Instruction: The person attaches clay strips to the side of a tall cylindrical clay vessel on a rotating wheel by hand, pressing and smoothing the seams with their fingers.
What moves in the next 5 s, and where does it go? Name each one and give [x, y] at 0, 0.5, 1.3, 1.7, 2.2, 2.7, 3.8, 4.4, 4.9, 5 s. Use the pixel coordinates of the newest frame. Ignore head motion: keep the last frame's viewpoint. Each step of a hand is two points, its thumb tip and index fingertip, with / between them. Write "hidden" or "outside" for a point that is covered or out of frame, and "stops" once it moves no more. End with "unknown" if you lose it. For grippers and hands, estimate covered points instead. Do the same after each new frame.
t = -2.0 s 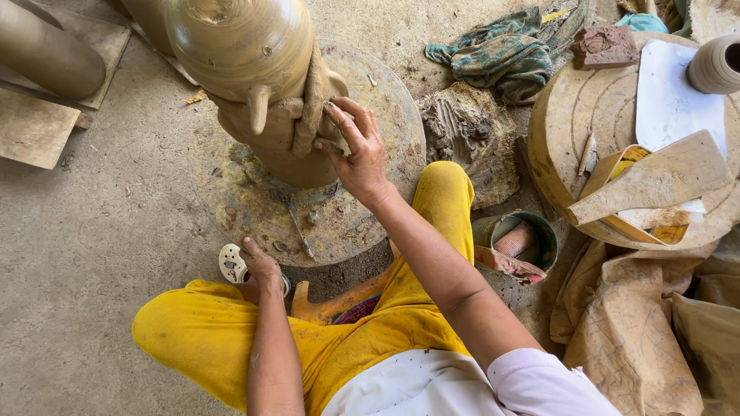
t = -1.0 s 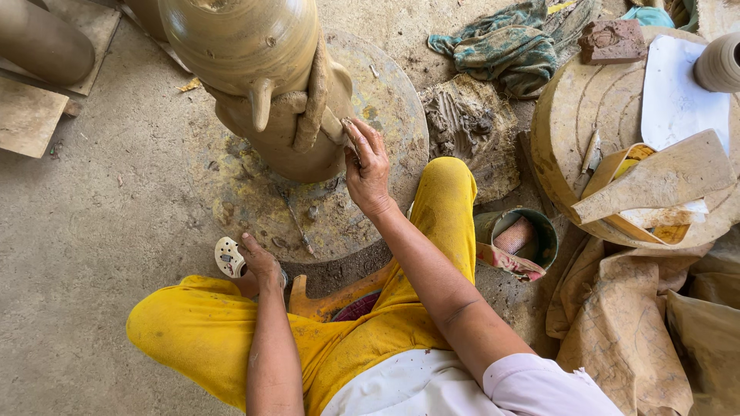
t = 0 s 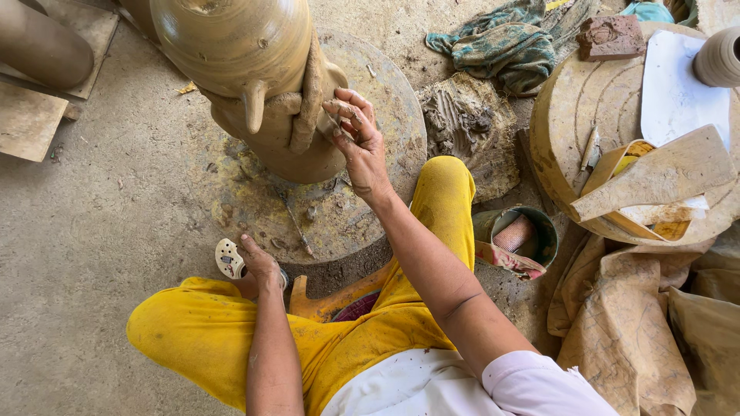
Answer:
right hand: [330, 135]/[324, 108] [345, 154]/[340, 124] [338, 168]/[340, 115] [341, 176]/[351, 131] [343, 161]/[350, 135] [330, 146]/[328, 134] [320, 167]/[323, 143] [333, 139]/[341, 119] [325, 129]/[335, 108] [324, 134]/[336, 113]

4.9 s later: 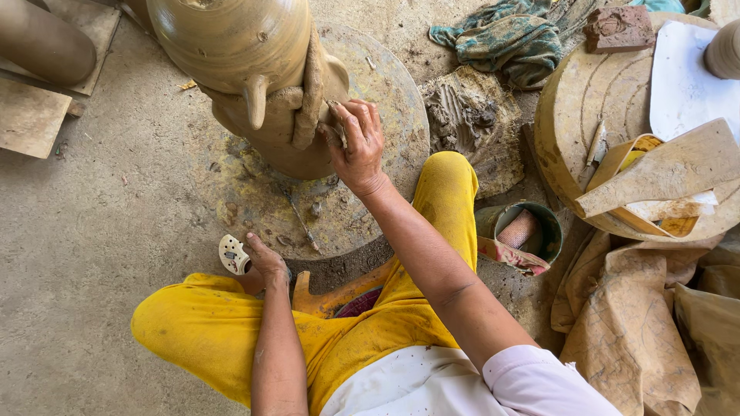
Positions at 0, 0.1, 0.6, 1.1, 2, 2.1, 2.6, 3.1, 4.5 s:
left hand: [248, 232]/[241, 245] [248, 233]/[241, 244] [247, 233]/[242, 242] [244, 232]/[237, 244] [230, 229]/[234, 229] stops
right hand: [326, 125]/[335, 103] [325, 130]/[336, 108] [338, 139]/[349, 130] [336, 142]/[344, 126] [336, 141]/[350, 117] [340, 140]/[350, 118] [346, 145]/[350, 97] [343, 148]/[355, 81] [330, 171]/[337, 129]

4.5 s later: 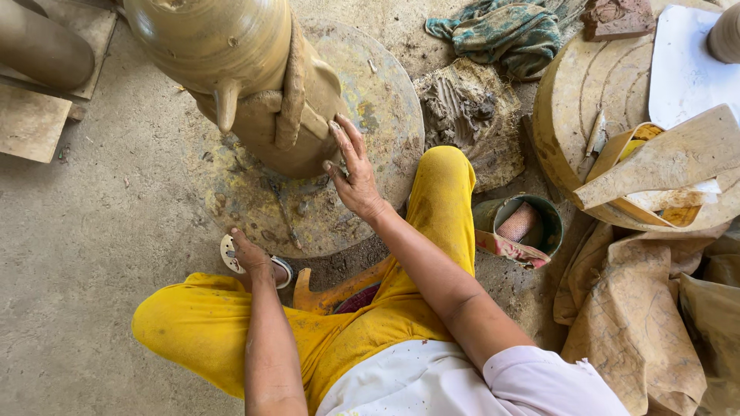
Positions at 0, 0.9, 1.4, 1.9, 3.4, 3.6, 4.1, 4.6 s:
clay-stained round potter's wheel: [305, 142] [305, 149] [305, 149] [305, 149] [305, 149] [305, 149] [307, 150] [296, 160]
left hand: [232, 232]/[236, 230] [250, 238]/[253, 241] [251, 237]/[251, 240] [251, 238]/[249, 242] [247, 236]/[246, 242] [247, 236]/[247, 239] [241, 232]/[248, 234] [225, 241]/[245, 237]
right hand: [326, 168]/[331, 126] [300, 150]/[318, 93] [320, 160]/[342, 119] [314, 127]/[322, 103] [295, 173]/[326, 122] [305, 168]/[338, 127] [314, 171]/[335, 126] [342, 177]/[321, 152]

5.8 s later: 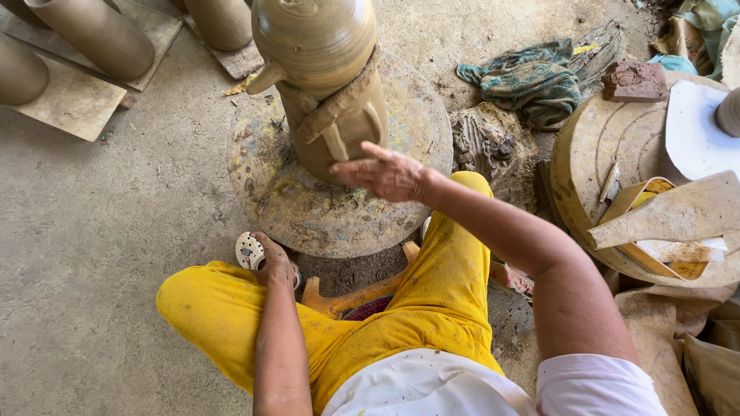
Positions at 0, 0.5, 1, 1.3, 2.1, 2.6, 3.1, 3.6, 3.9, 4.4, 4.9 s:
tall clay vessel: [325, 88] [325, 88] [325, 88] [325, 88] [325, 88] [325, 88] [314, 81] [313, 88] [313, 88] [313, 90] [307, 87]
left hand: [254, 233]/[261, 241] [256, 234]/[270, 240] [258, 236]/[270, 255] [213, 242]/[230, 246] [240, 241]/[254, 251] [255, 223]/[253, 225] [263, 227]/[258, 232] stops
right hand: [364, 193]/[334, 183] [341, 185]/[351, 141] [368, 159]/[372, 149] [472, 156]/[481, 149] [506, 264]/[506, 255] [433, 174]/[434, 171] [357, 119]/[378, 112] [342, 131]/[390, 87] [339, 139]/[396, 87] [335, 141]/[393, 88] [343, 125]/[408, 76]

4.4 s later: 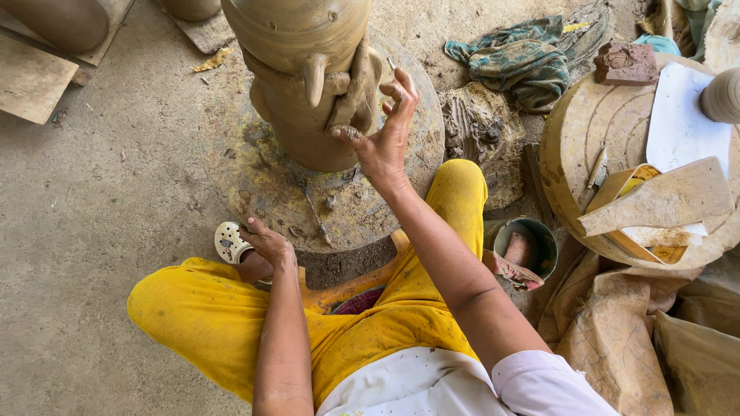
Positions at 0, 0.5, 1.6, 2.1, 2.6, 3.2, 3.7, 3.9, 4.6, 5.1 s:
left hand: [249, 219]/[241, 223] [248, 218]/[238, 223] [250, 220]/[237, 226] [255, 222]/[239, 231] [256, 221]/[239, 232] [256, 221]/[240, 231] [257, 221]/[240, 229] [257, 220]/[239, 230] [258, 220]/[239, 230] [264, 228]/[252, 234]
right hand: [328, 132]/[393, 75] [339, 116]/[413, 62] [350, 137]/[359, 100] [332, 153]/[349, 116] [334, 156]/[355, 116] [320, 172]/[344, 131] [333, 137]/[379, 105] [329, 138]/[375, 104] [329, 119]/[394, 74] [348, 106]/[368, 91]

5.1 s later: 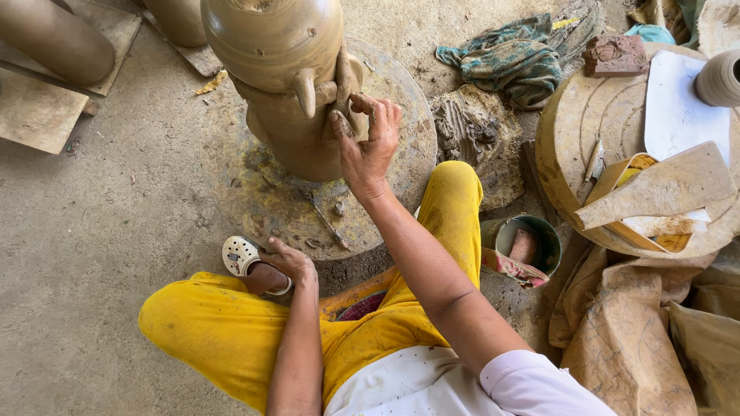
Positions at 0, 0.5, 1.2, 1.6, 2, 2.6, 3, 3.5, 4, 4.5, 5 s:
left hand: [269, 239]/[258, 246] [253, 248]/[248, 252] [256, 247]/[257, 247] [256, 248]/[257, 248] [254, 247]/[249, 248] [253, 245]/[247, 245] stops
right hand: [337, 115]/[355, 99] [338, 109]/[356, 96] [334, 129]/[356, 116] [342, 113]/[362, 100] [343, 140]/[360, 108] [342, 138]/[355, 102] [341, 151]/[352, 114] [343, 152]/[357, 113] [339, 162]/[353, 123] [330, 174]/[345, 129] [339, 143]/[379, 108]

